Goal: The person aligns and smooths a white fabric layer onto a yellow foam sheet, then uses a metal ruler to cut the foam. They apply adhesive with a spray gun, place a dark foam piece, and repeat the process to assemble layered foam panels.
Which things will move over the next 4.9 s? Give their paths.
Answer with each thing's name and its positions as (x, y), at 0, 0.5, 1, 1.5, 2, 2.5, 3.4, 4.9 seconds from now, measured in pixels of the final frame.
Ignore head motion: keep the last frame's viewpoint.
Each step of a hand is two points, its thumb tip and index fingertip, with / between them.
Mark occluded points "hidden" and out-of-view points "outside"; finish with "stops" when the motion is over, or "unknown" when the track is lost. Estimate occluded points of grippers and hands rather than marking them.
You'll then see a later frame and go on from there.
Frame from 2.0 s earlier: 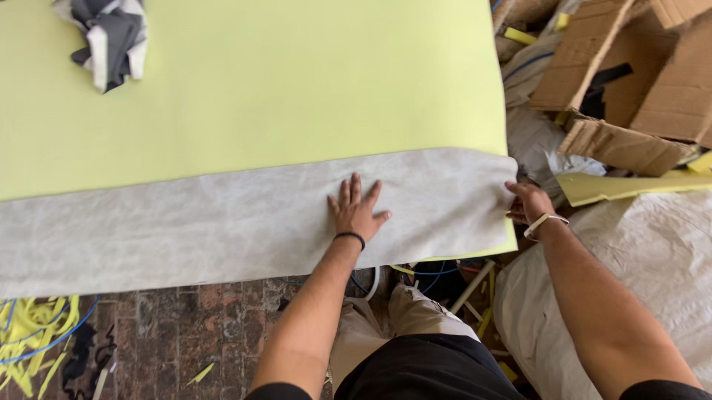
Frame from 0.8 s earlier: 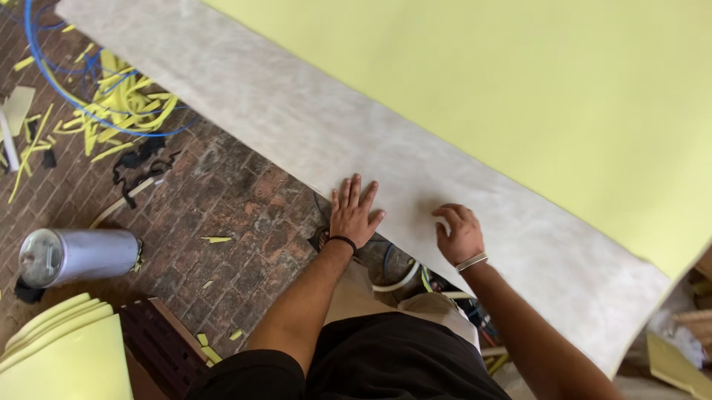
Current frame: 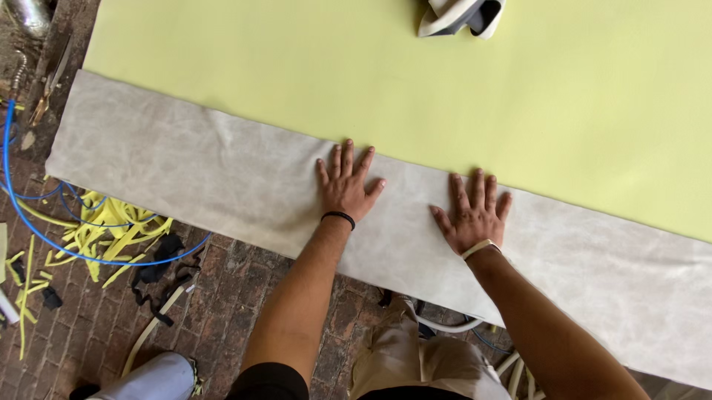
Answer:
left hand: (383, 181)/(370, 146) (373, 240)/(371, 201) (217, 157)/(202, 127) (173, 171)/(165, 138) (155, 148)/(135, 121) (214, 161)/(203, 128) (384, 251)/(406, 224) (597, 243)/(616, 214)
right hand: (433, 207)/(458, 172) (441, 195)/(466, 160) (350, 185)/(385, 156) (162, 190)/(170, 155) (190, 196)/(202, 166) (295, 295)/(315, 290) (365, 370)/(372, 369) (583, 353)/(581, 348)

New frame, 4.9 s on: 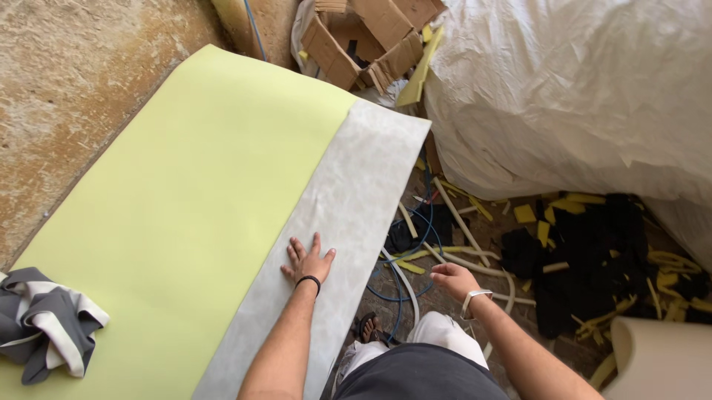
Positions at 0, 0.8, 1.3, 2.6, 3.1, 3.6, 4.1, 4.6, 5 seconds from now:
left hand: (334, 251)/(315, 233) (333, 276)/(305, 265) (358, 377)/(326, 382) outside outside outside outside outside outside
right hand: (432, 275)/(432, 270) (341, 176)/(327, 151) (362, 315)/(335, 318) outside outside outside outside outside outside

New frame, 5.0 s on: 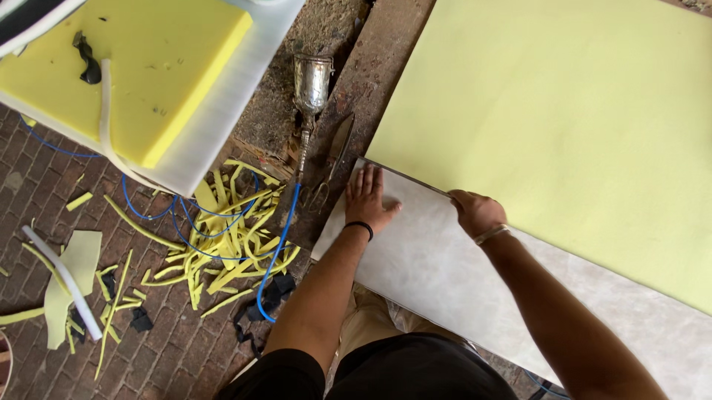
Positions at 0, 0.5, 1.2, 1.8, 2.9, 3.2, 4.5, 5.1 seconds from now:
long metal ruler blade: (414, 180) (408, 184) (492, 219) (601, 272) outside outside outside outside
left hand: (399, 206)/(377, 167) (402, 209)/(367, 166) (404, 207)/(368, 166) (482, 256)/(460, 223) outside/(639, 368) outside outside outside
right hand: (452, 200)/(452, 196) (444, 205)/(440, 199) (546, 244)/(538, 239) (646, 292)/(630, 283) outside outside outside outside

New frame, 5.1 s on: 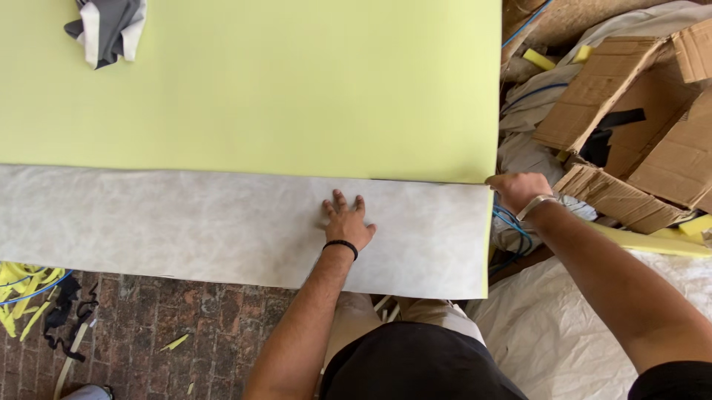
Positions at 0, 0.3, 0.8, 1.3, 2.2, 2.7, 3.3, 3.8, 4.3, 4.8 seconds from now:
light grey fabric strip with dark backing: (189, 226) (189, 226) (189, 226) (189, 226) (303, 197) (304, 193) (314, 206) (302, 220) (353, 206) (353, 206)
long metal ruler blade: (434, 181) (448, 175) (530, 147) (548, 212) (483, 175) (482, 187) (488, 270) (488, 271) (480, 285) (476, 269)
thin yellow foam offcut: hidden hidden hidden hidden hidden (492, 189) (492, 189) (492, 189) (476, 233) (469, 183)
left hand: (375, 225)/(360, 193) (390, 226)/(376, 188) (373, 239)/(363, 198) (438, 223)/(443, 197) (471, 160)/(465, 151) (474, 156)/(467, 148) (478, 149)/(470, 140) (483, 145)/(477, 134) (486, 233)/(495, 224) (467, 249)/(470, 245)
right hand: (500, 188)/(484, 180) (517, 188)/(504, 176) (547, 193)/(535, 184) (538, 253)/(546, 247) (481, 244)/(486, 241) (481, 254)/(486, 249) (483, 313)/(488, 310) (483, 304)/(487, 300) (476, 324)/(480, 318) (474, 293)/(476, 290)

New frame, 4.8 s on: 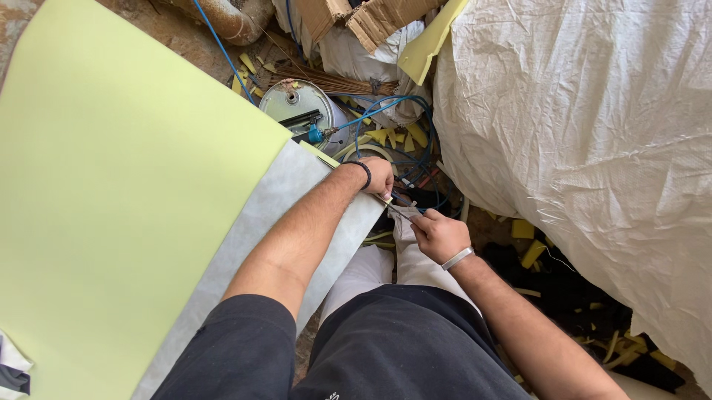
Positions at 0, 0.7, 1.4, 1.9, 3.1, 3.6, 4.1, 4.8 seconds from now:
light grey fabric strip with dark backing: (200, 311) (200, 311) (200, 311) (200, 311) (200, 311) (200, 311) outside outside
long metal ruler blade: (398, 210) (416, 178) (198, 252) outside outside outside stops
thin yellow foam offcut: (332, 162) (391, 137) (281, 370) outside hidden hidden hidden hidden
left hand: (387, 200)/(387, 194) (390, 134)/(389, 131) (238, 369)/(227, 366) outside outside outside outside outside
right hand: (416, 226)/(416, 222) (450, 208)/(452, 202) (266, 245)/(265, 241) outside outside outside outside outside

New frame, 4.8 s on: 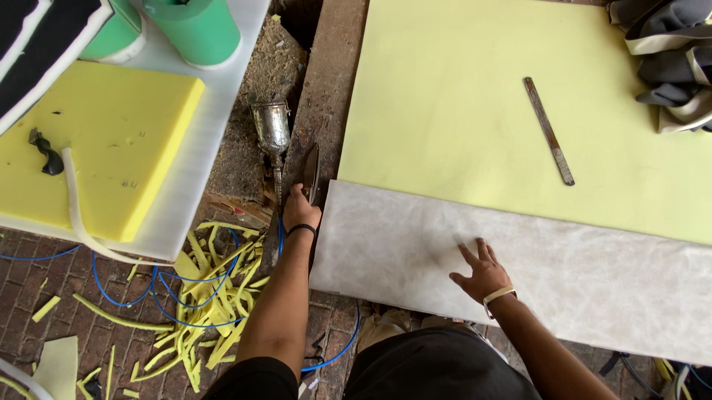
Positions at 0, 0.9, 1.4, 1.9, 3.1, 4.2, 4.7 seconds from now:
light grey fabric strip with dark backing: (556, 276) (556, 276) (604, 317) (586, 328) (620, 281) outside outside
large metal scissors: (309, 178) (323, 110) (323, 110) (323, 110) (323, 110) hidden hidden
left hand: (312, 206)/(298, 183) (332, 229)/(309, 210) (328, 239)/(312, 242) (272, 234)/(265, 226) (520, 257)/(519, 252) (636, 246)/(636, 212) (697, 280)/(690, 249)
right hand: (450, 276)/(461, 241) (449, 279)/(457, 249) (472, 301)/(477, 276) (457, 318)/(463, 295) (550, 231)/(548, 225) outside outside

